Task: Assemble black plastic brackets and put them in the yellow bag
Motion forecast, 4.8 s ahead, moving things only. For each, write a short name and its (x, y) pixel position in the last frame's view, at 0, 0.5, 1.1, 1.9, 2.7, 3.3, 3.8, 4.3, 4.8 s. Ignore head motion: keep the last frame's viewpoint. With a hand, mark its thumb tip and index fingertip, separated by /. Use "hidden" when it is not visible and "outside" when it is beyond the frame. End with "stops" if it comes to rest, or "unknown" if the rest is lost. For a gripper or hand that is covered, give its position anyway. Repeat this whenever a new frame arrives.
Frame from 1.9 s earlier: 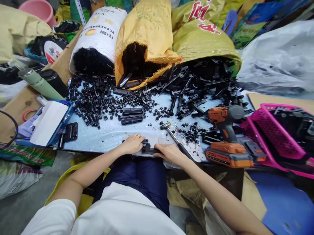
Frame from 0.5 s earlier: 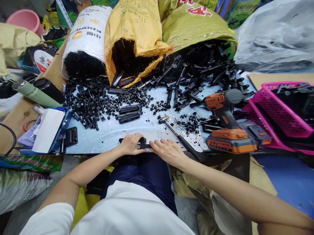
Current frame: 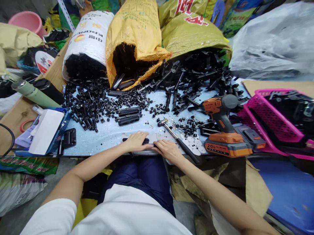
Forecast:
black plastic bracket housing: (136, 140) (140, 141) (140, 141) (137, 141) (138, 141) (136, 154) (148, 173) (130, 124) (128, 125)
black plastic forked lever: (155, 146) (156, 148) (156, 148) (156, 148) (154, 153) (153, 156) (159, 175) hidden hidden
left hand: (151, 142)/(149, 133) (153, 119)/(154, 117) (126, 136)/(124, 137) (128, 143)/(125, 145) (134, 147)/(133, 148) (139, 149)/(131, 149) (136, 185)/(149, 157) (128, 114)/(123, 107) (96, 104)/(93, 106)
right hand: (153, 148)/(154, 144) (170, 115)/(169, 115) (161, 118)/(161, 116) (142, 144)/(141, 139) (131, 146)/(126, 139) (155, 163)/(165, 154) (138, 147)/(131, 138) (118, 92)/(118, 90) (118, 94)/(121, 90)

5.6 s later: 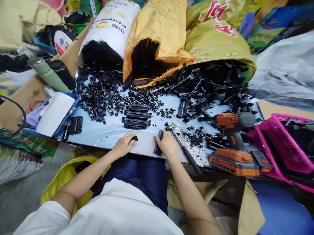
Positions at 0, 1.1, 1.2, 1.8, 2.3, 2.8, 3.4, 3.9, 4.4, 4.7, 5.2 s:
black plastic bracket housing: (158, 143) (148, 140) (148, 139) (142, 143) (135, 139) (133, 142) (146, 143) stops
short black plastic link: (133, 138) (143, 137) (144, 137) (133, 135) hidden hidden (137, 148) (137, 148) (137, 148) (136, 147) hidden
black plastic forked lever: hidden hidden hidden (185, 100) (161, 135) (152, 151) (160, 152) (161, 155) (161, 155) (161, 155) (158, 152)
left hand: (132, 141)/(136, 136) (143, 143)/(149, 133) (141, 140)/(147, 130) (142, 148)/(151, 145) (143, 144)/(145, 139) (146, 153)/(145, 142) (165, 118)/(169, 116) (160, 121)/(159, 122) (135, 135)/(129, 138) (134, 136)/(130, 133) (147, 154)/(151, 144)
right hand: (155, 135)/(161, 129) (146, 144)/(147, 131) (148, 143)/(150, 129) (178, 103)/(182, 102) (165, 136)/(163, 132) (153, 152)/(156, 149) (162, 155)/(162, 151) (194, 129)/(191, 126) (163, 146)/(159, 145) (160, 147)/(155, 146) (157, 153)/(152, 145)

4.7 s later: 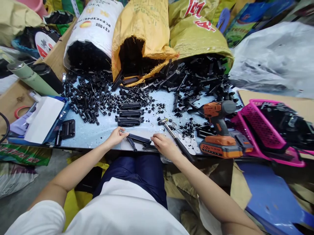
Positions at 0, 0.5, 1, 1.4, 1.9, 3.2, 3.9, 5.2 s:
black plastic bracket housing: (140, 139) (140, 141) (140, 147) (147, 176) (134, 126) (127, 119) stops
black plastic forked lever: (154, 148) (153, 146) (156, 151) (163, 182) hidden hidden hidden hidden
black plastic bracket housing: hidden (130, 79) (130, 79) (130, 79) (128, 79) (147, 135) (144, 139) (141, 141)
short black plastic link: hidden hidden hidden hidden hidden (129, 126) (135, 132) (131, 136)
left hand: (129, 133)/(125, 131) (143, 149)/(146, 139) (145, 147)/(136, 144) (136, 181)/(151, 160) (137, 129)/(136, 122) (130, 128)/(131, 123) (136, 134)/(137, 127) (133, 137)/(135, 128)
right hand: (155, 141)/(150, 140) (152, 147)/(147, 140) (156, 156)/(165, 151) (138, 148)/(135, 139) (132, 83)/(131, 81) (146, 135)/(142, 128) (144, 129)/(140, 124) (150, 117)/(150, 112)

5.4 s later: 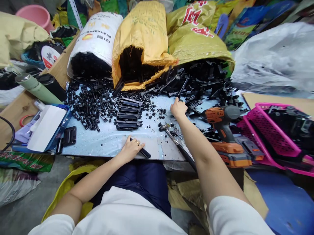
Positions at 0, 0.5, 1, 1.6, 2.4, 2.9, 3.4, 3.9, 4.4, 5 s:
black plastic bracket housing: (141, 149) (131, 143) (132, 145) (130, 146) (133, 145) stops
black plastic forked lever: (179, 100) (153, 141) (152, 152) (151, 151) (141, 151) stops
left hand: (137, 148)/(145, 145) (139, 147)/(142, 142) (147, 160)/(143, 144) (146, 157)/(142, 146) (103, 118)/(102, 115) (111, 106)/(111, 102) (113, 106)/(114, 107) (119, 138)/(119, 137) (120, 141)/(121, 138) (122, 147)/(125, 142)
right hand: (171, 102)/(177, 101) (156, 145)/(154, 140) (151, 157)/(154, 153) (152, 155)/(153, 151) (155, 121)/(155, 118) (156, 117)/(154, 115) (150, 133)/(150, 131) (147, 145)/(145, 145) stops

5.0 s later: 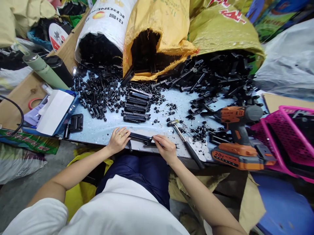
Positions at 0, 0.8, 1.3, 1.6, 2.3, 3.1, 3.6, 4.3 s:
black plastic bracket housing: (135, 117) (135, 117) (135, 117) (135, 117) (135, 117) (135, 129) (137, 126) (137, 126)
black plastic bracket housing: (140, 137) (141, 140) (139, 150) (143, 188) (141, 156) (137, 137) (135, 135) (141, 136)
black plastic forked lever: (155, 146) (157, 144) (157, 152) (159, 187) (132, 145) hidden hidden hidden
left hand: (128, 138)/(132, 133) (146, 151)/(147, 138) (141, 147)/(134, 148) (130, 179)/(143, 177) (135, 166)/(139, 138) (146, 146)/(146, 130) (116, 83)/(113, 85) (146, 143)/(148, 136)
right hand: (156, 141)/(152, 138) (155, 146)/(158, 140) (157, 160)/(166, 157) (169, 179)/(151, 171) (137, 139)/(143, 124) (131, 103)/(134, 98) (159, 123)/(158, 119) outside

